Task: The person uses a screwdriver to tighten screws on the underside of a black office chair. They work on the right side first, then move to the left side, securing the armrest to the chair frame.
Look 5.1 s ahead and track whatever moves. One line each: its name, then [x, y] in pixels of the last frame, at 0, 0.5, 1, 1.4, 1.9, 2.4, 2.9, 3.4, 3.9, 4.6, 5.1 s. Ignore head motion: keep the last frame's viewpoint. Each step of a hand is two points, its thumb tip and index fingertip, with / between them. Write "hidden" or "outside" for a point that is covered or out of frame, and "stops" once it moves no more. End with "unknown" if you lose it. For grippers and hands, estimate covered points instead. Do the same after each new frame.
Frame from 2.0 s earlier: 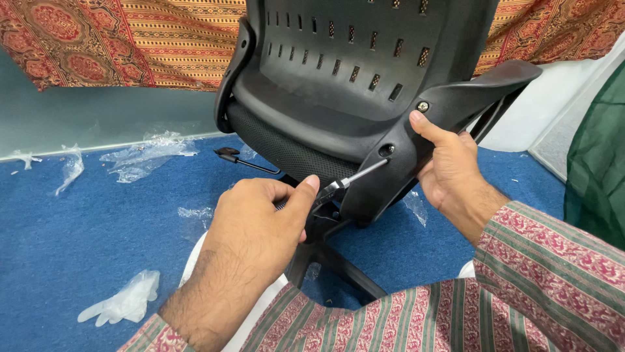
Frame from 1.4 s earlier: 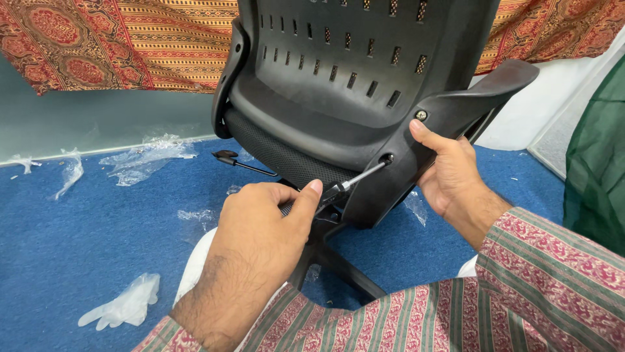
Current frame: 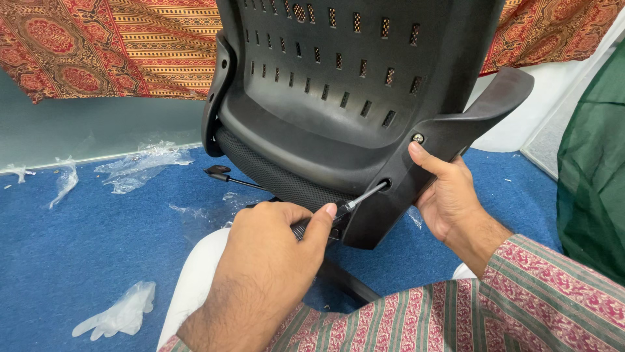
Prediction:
black-handled screwdriver: [337, 212] [339, 211] [332, 224] [329, 205] [340, 203] [335, 205] [331, 201] [329, 206] [335, 203] [332, 211] [335, 206]
left hand: [328, 213]/[311, 233] [326, 204]/[315, 247] [312, 217]/[315, 245] [312, 200]/[310, 212] [348, 203]/[338, 202] [322, 201]/[323, 206] [325, 206]/[318, 197] [312, 183]/[318, 206] [340, 206]/[328, 190] [315, 211]/[314, 220] [332, 218]/[320, 204]

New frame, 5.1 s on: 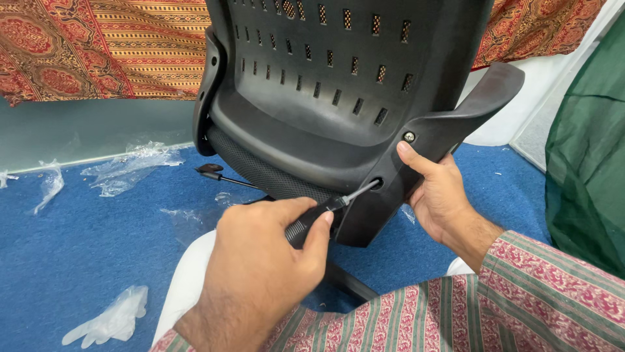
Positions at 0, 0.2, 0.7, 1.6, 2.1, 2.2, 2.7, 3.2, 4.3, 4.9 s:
black-handled screwdriver: [326, 207] [333, 207] [328, 214] [331, 224] [325, 228] [325, 223] [340, 212] [330, 232] [332, 212] [321, 216]
left hand: [324, 220]/[311, 205] [323, 203]/[311, 208] [322, 229]/[315, 225] [309, 217]/[321, 241] [313, 231]/[307, 244] [308, 218]/[307, 231] [335, 205]/[328, 221] [317, 233]/[317, 250] [322, 215]/[311, 241] [309, 208]/[301, 236]
right hand: [403, 145]/[407, 137] [403, 147]/[406, 137] [402, 147]/[404, 137] [401, 141]/[391, 141] [389, 156]/[387, 149] [390, 157]/[387, 148] [390, 157]/[386, 155] [389, 157]/[386, 154] stops

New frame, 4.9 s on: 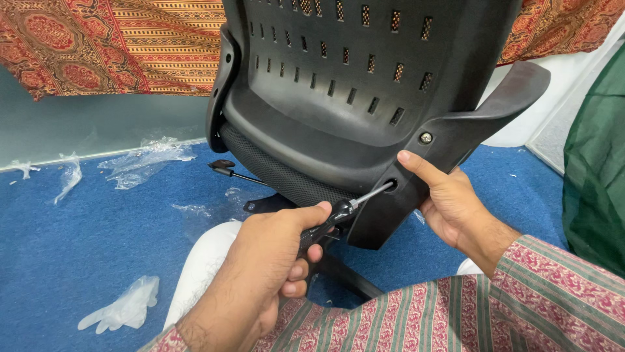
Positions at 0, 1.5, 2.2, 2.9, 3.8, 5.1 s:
black-handled screwdriver: [335, 214] [342, 205] [331, 199] [339, 214] [345, 211] [337, 199]
left hand: [323, 207]/[314, 234] [330, 201]/[327, 219] [323, 205]/[310, 189] [321, 204]/[319, 237] [354, 233]/[336, 206] [344, 205]/[327, 188]

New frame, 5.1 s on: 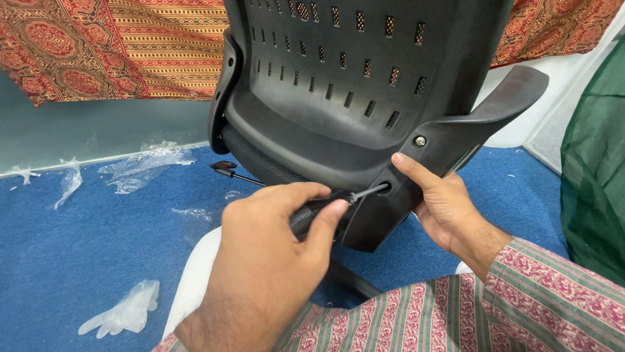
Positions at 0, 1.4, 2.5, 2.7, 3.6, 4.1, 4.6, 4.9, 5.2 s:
black-handled screwdriver: [334, 201] [332, 206] [332, 216] [333, 209] [331, 217] [318, 209] [323, 208] stops
left hand: [341, 208]/[323, 191] [338, 219]/[329, 199] [317, 233]/[309, 220] [338, 213]/[322, 197] [326, 244]/[310, 228] [308, 221]/[302, 204] [320, 222]/[313, 201] stops

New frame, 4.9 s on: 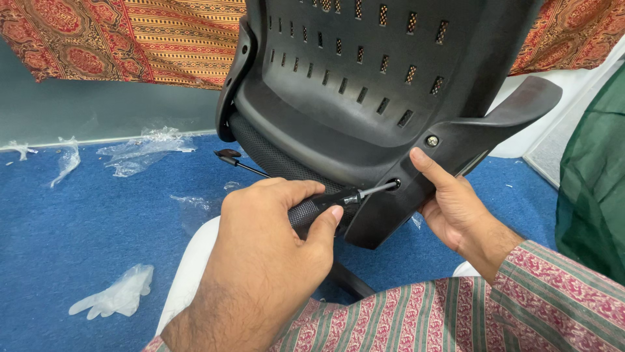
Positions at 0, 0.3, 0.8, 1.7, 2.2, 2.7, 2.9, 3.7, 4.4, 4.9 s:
black-handled screwdriver: [339, 199] [337, 200] [337, 200] [331, 221] [335, 222] [341, 211] [350, 215] [334, 209] [346, 215] [345, 197]
left hand: [333, 213]/[323, 193] [335, 213]/[327, 195] [333, 214]/[325, 196] [308, 210]/[313, 228] [327, 224]/[322, 237] [344, 219]/[323, 217] [344, 213]/[330, 233] [331, 213]/[313, 206] [340, 230]/[333, 239] [359, 200]/[342, 180]
right hand: [417, 151]/[406, 151] [416, 153]/[406, 152] [416, 151]/[405, 150] [412, 153]/[404, 154] [413, 154]/[409, 154] [408, 163]/[408, 159] stops

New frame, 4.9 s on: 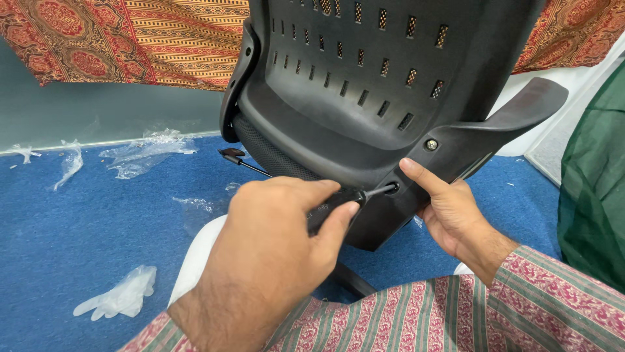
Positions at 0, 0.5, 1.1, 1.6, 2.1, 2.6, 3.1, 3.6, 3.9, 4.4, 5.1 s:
black-handled screwdriver: [343, 199] [331, 201] [328, 207] [333, 198] [329, 208] [332, 212] [342, 208] [332, 206] [337, 210] [341, 203] [332, 212]
left hand: [356, 203]/[339, 182] [309, 188]/[310, 210] [315, 221]/[309, 216] [333, 220]/[321, 193] [315, 194]/[309, 222] [322, 230]/[313, 207] [350, 223]/[336, 205] [309, 192]/[321, 226] [329, 234]/[321, 235] [320, 186]/[314, 223] [320, 225]/[315, 225]

